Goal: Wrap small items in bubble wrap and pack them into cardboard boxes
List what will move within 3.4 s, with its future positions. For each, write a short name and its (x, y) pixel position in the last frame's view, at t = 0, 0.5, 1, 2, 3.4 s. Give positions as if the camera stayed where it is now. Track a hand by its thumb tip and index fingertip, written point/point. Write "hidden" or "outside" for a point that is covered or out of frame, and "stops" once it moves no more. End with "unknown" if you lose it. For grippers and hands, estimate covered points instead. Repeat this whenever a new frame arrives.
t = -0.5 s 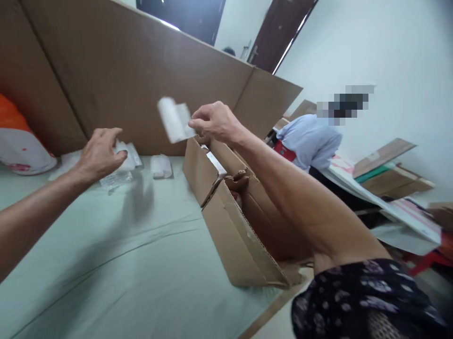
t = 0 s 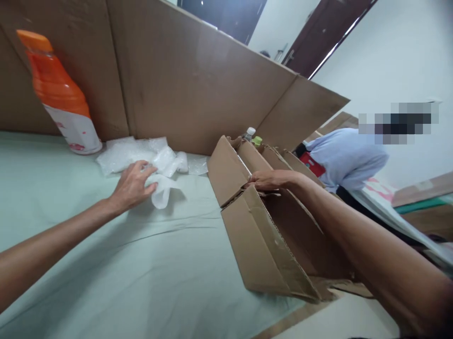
cardboard box with red and white packets: (276, 247) (276, 247) (276, 247) (276, 247) (129, 274)
curled bubble wrap piece: (163, 190) (180, 195) (163, 162) hidden hidden
small bubble wrap piece: hidden (255, 168) (180, 158) hidden hidden
pile of bubble wrap: (138, 156) (138, 156) (138, 156) hidden (126, 157)
left hand: (155, 182)/(157, 170) (166, 192)/(168, 194) (125, 175)/(123, 164) (119, 182)/(112, 167) outside/(42, 283)
right hand: (250, 189)/(247, 194) (264, 158)/(262, 167) (189, 162)/(187, 160) unknown

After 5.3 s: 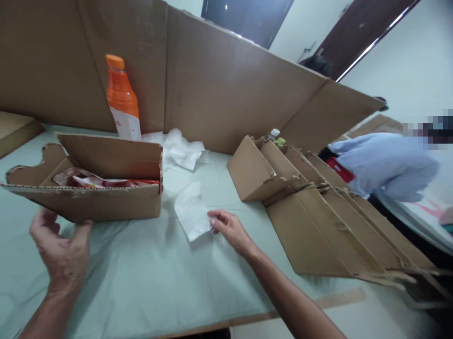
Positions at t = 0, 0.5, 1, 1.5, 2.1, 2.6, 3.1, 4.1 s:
bubble wrap sheet: (193, 212) (192, 250) (190, 242) (186, 227) (184, 235) (184, 255) (185, 270) (180, 245)
right hand: (211, 219)/(207, 215) (203, 273)/(194, 260) (199, 218)/(194, 202) (201, 248)/(198, 222) (196, 264)/(192, 247) (196, 277)/(187, 269) (193, 284)/(185, 275) (195, 249)/(191, 234)

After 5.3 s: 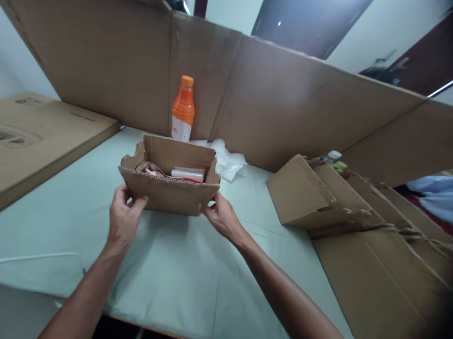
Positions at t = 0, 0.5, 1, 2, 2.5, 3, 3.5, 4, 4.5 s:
cardboard box with red and white packets: (172, 179) (135, 178) (116, 163) (118, 128) (119, 114) stops
cardboard box with white carton: (309, 193) (309, 193) (309, 193) (309, 193) (309, 193) (309, 193) (297, 196) (219, 231) (182, 173)
bubble wrap sheet: (188, 174) (155, 169) (132, 154) hidden hidden hidden hidden hidden hidden
left hand: (150, 194)/(138, 182) (109, 206)/(92, 196) (107, 194)/(85, 167) unknown
right hand: (203, 207)/(203, 194) (179, 195)/(178, 187) (161, 175)/(160, 173) (136, 188)/(133, 175) (136, 187)/(130, 181) (160, 203)/(161, 199) (318, 202)/(311, 203) (331, 279)/(320, 258) (219, 218)/(221, 196)

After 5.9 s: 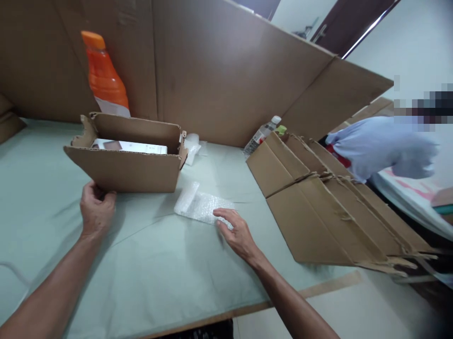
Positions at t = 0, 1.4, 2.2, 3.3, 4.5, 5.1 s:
long bubble wrap sheet: (202, 205) (194, 232) (194, 220) (194, 233) (181, 247) (176, 264)
left hand: (114, 190)/(104, 181) (171, 246)/(175, 229) (181, 224)/(180, 209) (175, 266)/(177, 240) (172, 273)/(173, 253) (164, 275)/(163, 252)
right hand: (220, 220)/(212, 215) (215, 199)/(212, 196) (196, 260)/(193, 257) (213, 290)/(208, 277) (199, 286)/(195, 269) (189, 293)/(183, 276)

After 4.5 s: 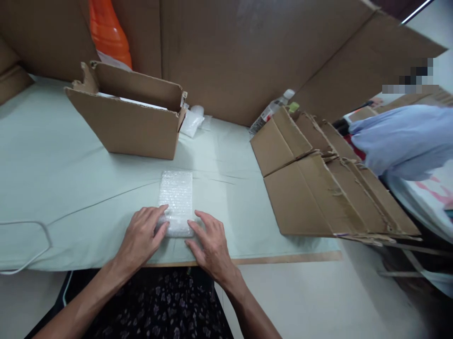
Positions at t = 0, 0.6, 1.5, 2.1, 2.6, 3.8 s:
cardboard box with white carton: (131, 113) (131, 113) (131, 113) (138, 128) (134, 157) (137, 162)
long bubble wrap sheet: (176, 203) (171, 216) (178, 218) (192, 208) (183, 148) (184, 154)
left hand: (166, 221)/(169, 207) (159, 222)/(160, 206) (149, 191)/(140, 172) (128, 137)/(138, 140) (119, 183)/(139, 171) unknown
right hand: (189, 235)/(187, 221) (180, 239)/(176, 225) (184, 223)/(185, 220) (204, 210)/(201, 208) (198, 137)/(197, 144) (215, 167)/(213, 156)

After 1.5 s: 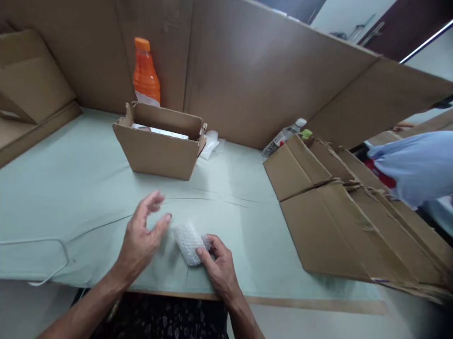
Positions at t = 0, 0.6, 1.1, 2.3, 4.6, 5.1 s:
cardboard box with white carton: (161, 141) (165, 156) (160, 182) (160, 186) outside outside
long bubble wrap sheet: (190, 243) (206, 234) (203, 176) (203, 180) hidden hidden
left hand: (168, 213)/(160, 194) (157, 165)/(165, 167) (148, 208)/(166, 198) unknown
right hand: (197, 249)/(197, 245) (219, 237)/(215, 234) (218, 167)/(216, 172) (232, 195)/(230, 184) (83, 199)/(77, 191) (80, 212)/(77, 201)

